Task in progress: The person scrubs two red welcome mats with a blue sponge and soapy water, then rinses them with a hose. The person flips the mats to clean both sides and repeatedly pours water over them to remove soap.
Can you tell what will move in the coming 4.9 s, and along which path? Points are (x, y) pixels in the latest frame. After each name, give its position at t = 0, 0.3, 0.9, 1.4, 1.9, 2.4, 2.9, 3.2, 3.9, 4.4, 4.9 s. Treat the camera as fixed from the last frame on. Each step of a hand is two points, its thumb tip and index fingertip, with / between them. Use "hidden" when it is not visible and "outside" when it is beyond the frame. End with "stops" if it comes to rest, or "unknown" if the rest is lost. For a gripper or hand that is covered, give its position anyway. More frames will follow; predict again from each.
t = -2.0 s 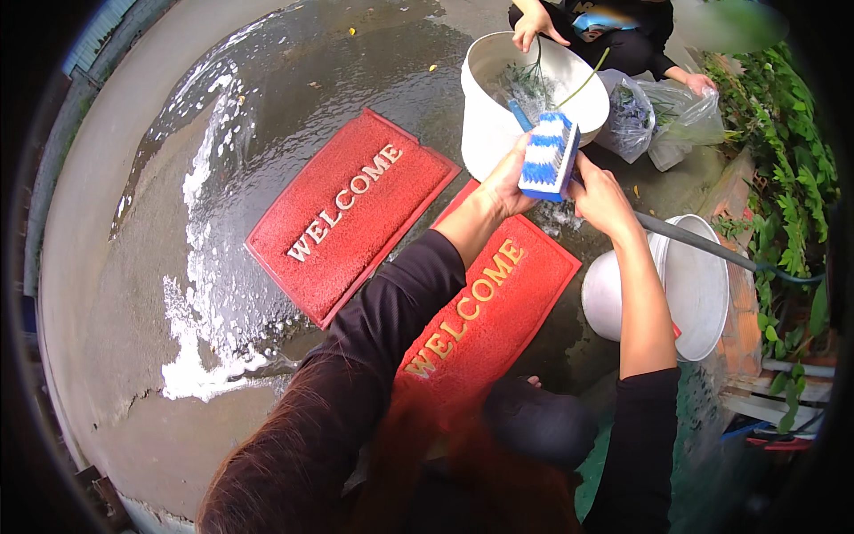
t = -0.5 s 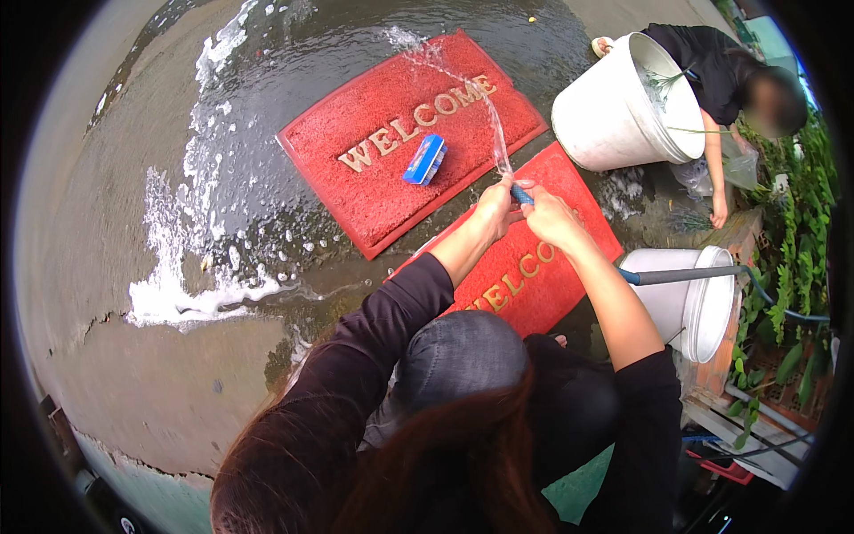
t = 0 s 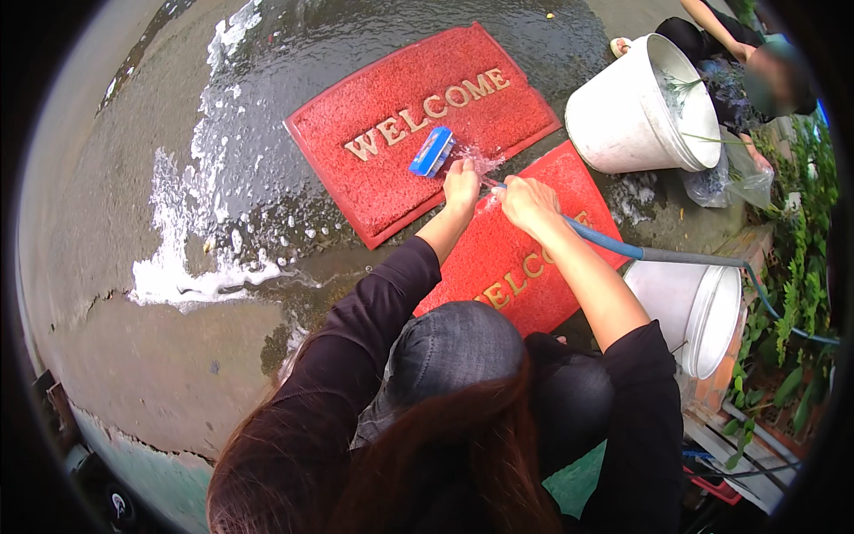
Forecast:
blue scrub brush: (432, 152) (441, 146) (455, 262) (452, 269) stops
red welcome mat: (423, 129) (423, 129) (423, 129) (423, 129) (427, 125) (439, 101) (431, 109) stops
blue and grey water hose: (607, 242) (618, 244) (587, 212) (574, 214) (570, 221) (601, 189) (583, 166) (578, 145) (569, 146) (591, 161) (577, 162)
left hand: (467, 160)/(463, 157) (445, 164)/(426, 139) (446, 279)/(450, 252) (424, 251)/(422, 238) (364, 217)/(357, 225) (384, 142)/(389, 138) (401, 170)/(406, 162) (406, 183)/(401, 177) (415, 188)/(406, 184) (412, 190)/(398, 193) (398, 181)/(390, 161)
right hand: (500, 189)/(513, 194) (515, 178)/(528, 186) (484, 181)/(496, 184) (459, 194)/(473, 196) (439, 205)/(455, 203) (447, 150)/(467, 151) (426, 127)/(447, 130) (423, 98)/(445, 102) (410, 101)/(430, 104) (471, 109)/(486, 116) (444, 118)/(462, 121)

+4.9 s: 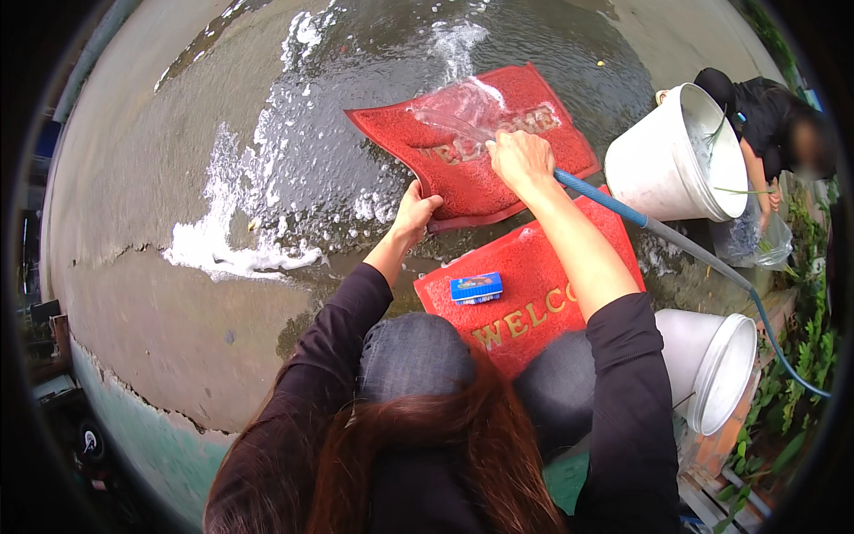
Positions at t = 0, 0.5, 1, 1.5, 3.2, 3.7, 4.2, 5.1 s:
red welcome mat: (478, 144) (482, 144) (508, 119) (495, 130) (513, 122) (522, 127) (527, 131) (485, 136)
blue and grey water hose: (604, 200) (605, 212) (657, 207) (678, 201) (674, 218) (678, 215) (674, 220) (698, 220)
left hand: (442, 199)/(438, 180) (392, 145)/(406, 153) (473, 60)/(470, 54) (472, 55)/(467, 53) (527, 30)/(526, 20) (538, 46)/(538, 31) (549, 48)/(550, 31) (471, 39)/(465, 21)
right hand: (490, 146)/(506, 152) (508, 159)/(508, 164) (564, 109)/(570, 123) (564, 108)/(573, 115) (605, 126)/(603, 127) (619, 124)/(612, 124) (616, 143)/(612, 140) (571, 153)/(590, 171)

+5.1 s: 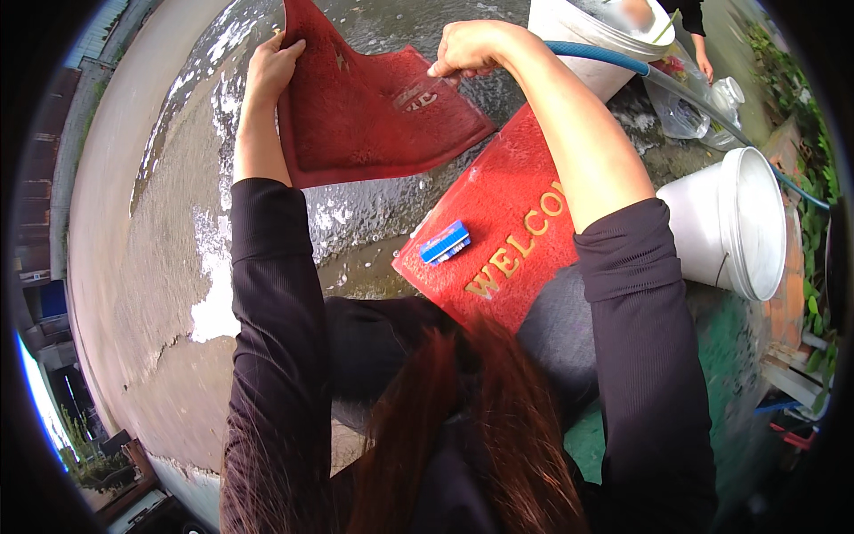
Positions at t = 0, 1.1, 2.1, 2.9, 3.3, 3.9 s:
red welcome mat: (374, 107) (386, 125) (262, 65) (366, 74) (384, 81) (384, 81)
blue and grey water hose: (600, 55) (535, 62) (610, 75) (650, 97) (621, 102) (592, 87)
left hand: (301, 42)/(295, 31) (298, 101)/(292, 100) unknown
right hand: (428, 72)/(456, 76) (374, 94)/(388, 86) (472, 62)/(489, 66) (514, 72)/(531, 75) (504, 67)/(521, 72) (481, 55)/(498, 60)

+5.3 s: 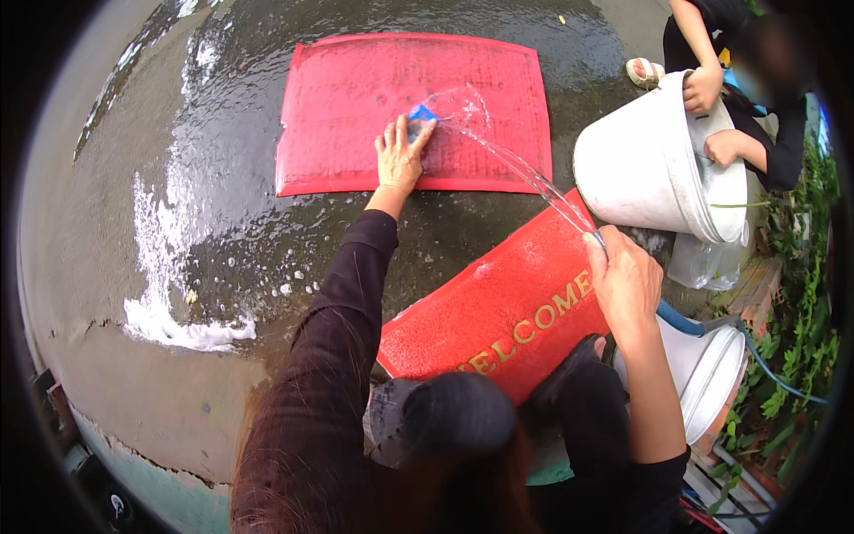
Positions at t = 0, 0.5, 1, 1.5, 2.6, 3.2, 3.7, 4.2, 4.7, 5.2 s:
blue scrub brush: (419, 121) (495, 143) (500, 157) (376, 136) (371, 191) (495, 218) (514, 213) (403, 253) (331, 281) (301, 267)
blue and grey water hose: (678, 320) (650, 305) (651, 309) (656, 319) (659, 337) (697, 331) (701, 322) (694, 329) (651, 329) (637, 333)
left hand: (402, 148)/(422, 124) (468, 160)/(494, 142) (494, 179)/(515, 159) (344, 171)/(324, 160) (392, 216)/(375, 181) (485, 216)/(514, 202) (505, 221)/(533, 209) (389, 267)/(420, 262) (337, 296)/(347, 277) (320, 277)/(309, 255)
right hand: (587, 240)/(602, 248) (566, 230)/(579, 236) (566, 230)/(580, 232) (576, 228)/(587, 229) (580, 250)/(590, 253) (626, 263)/(636, 269) (631, 250)/(641, 258) (625, 251)/(634, 256) (541, 280)/(560, 282) (518, 276)/(537, 276)

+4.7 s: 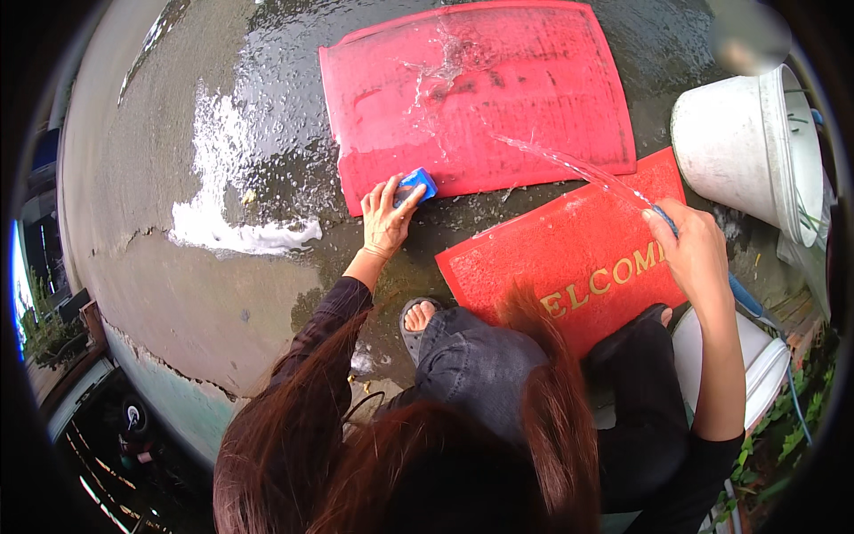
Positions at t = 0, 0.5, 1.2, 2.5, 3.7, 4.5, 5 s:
blue scrub brush: (412, 188) (383, 170) (369, 40) (422, 17) (480, 115) (442, 3) (500, 118)
blue and grey water hose: (745, 296) (739, 292) (765, 311) (767, 317) (764, 305) (769, 311) (760, 315)
left hand: (415, 206)/(432, 185) (400, 184)/(393, 158) (402, 43)/(392, 20) (432, 34)/(430, 6) (472, 131)/(498, 106) (455, 18)/outside (502, 139)/(513, 111)
right hand: (651, 215)/(666, 224) (635, 200)/(651, 207) (702, 231)/(708, 242) (717, 243)/(720, 242) (711, 205)/(718, 217) (724, 229)/(728, 240) (698, 211)/(704, 219)

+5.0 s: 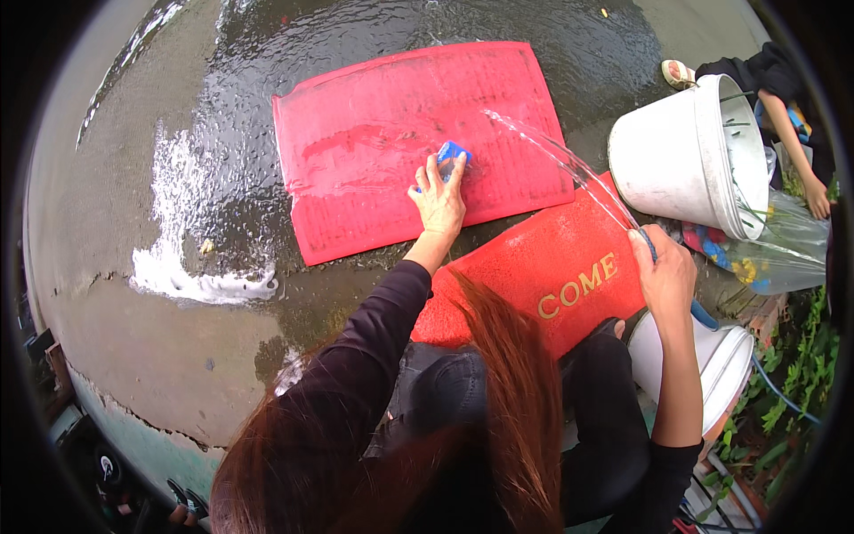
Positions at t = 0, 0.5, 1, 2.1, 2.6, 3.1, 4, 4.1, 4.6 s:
blue scrub brush: (448, 162) (335, 153) (334, 157) (334, 157) (334, 157) (334, 157) (334, 157) (334, 157) hidden
red welcome mat: (534, 280) (534, 280) (530, 289) (530, 230) (484, 56) (460, 110) (475, 139) stops
blue and grey water hose: (705, 316) (697, 353) (699, 306) (715, 287) (725, 303) (714, 303) (722, 327) (727, 342) (724, 317)
left hand: (450, 183)/(461, 156) (343, 170)/(345, 140) (473, 261)/(454, 238) (573, 93)/(509, 62) outside (469, 192)/(459, 191) (582, 228)/(577, 236) (582, 202)/(579, 198) unknown
right hand: (635, 236)/(642, 242) (615, 281)/(626, 282) (619, 256)/(626, 244) (689, 216)/(686, 208) (706, 223)/(703, 217) (675, 230)/(676, 227) (681, 227)/(693, 230) (685, 232)/(697, 235) (681, 229)/(687, 236)

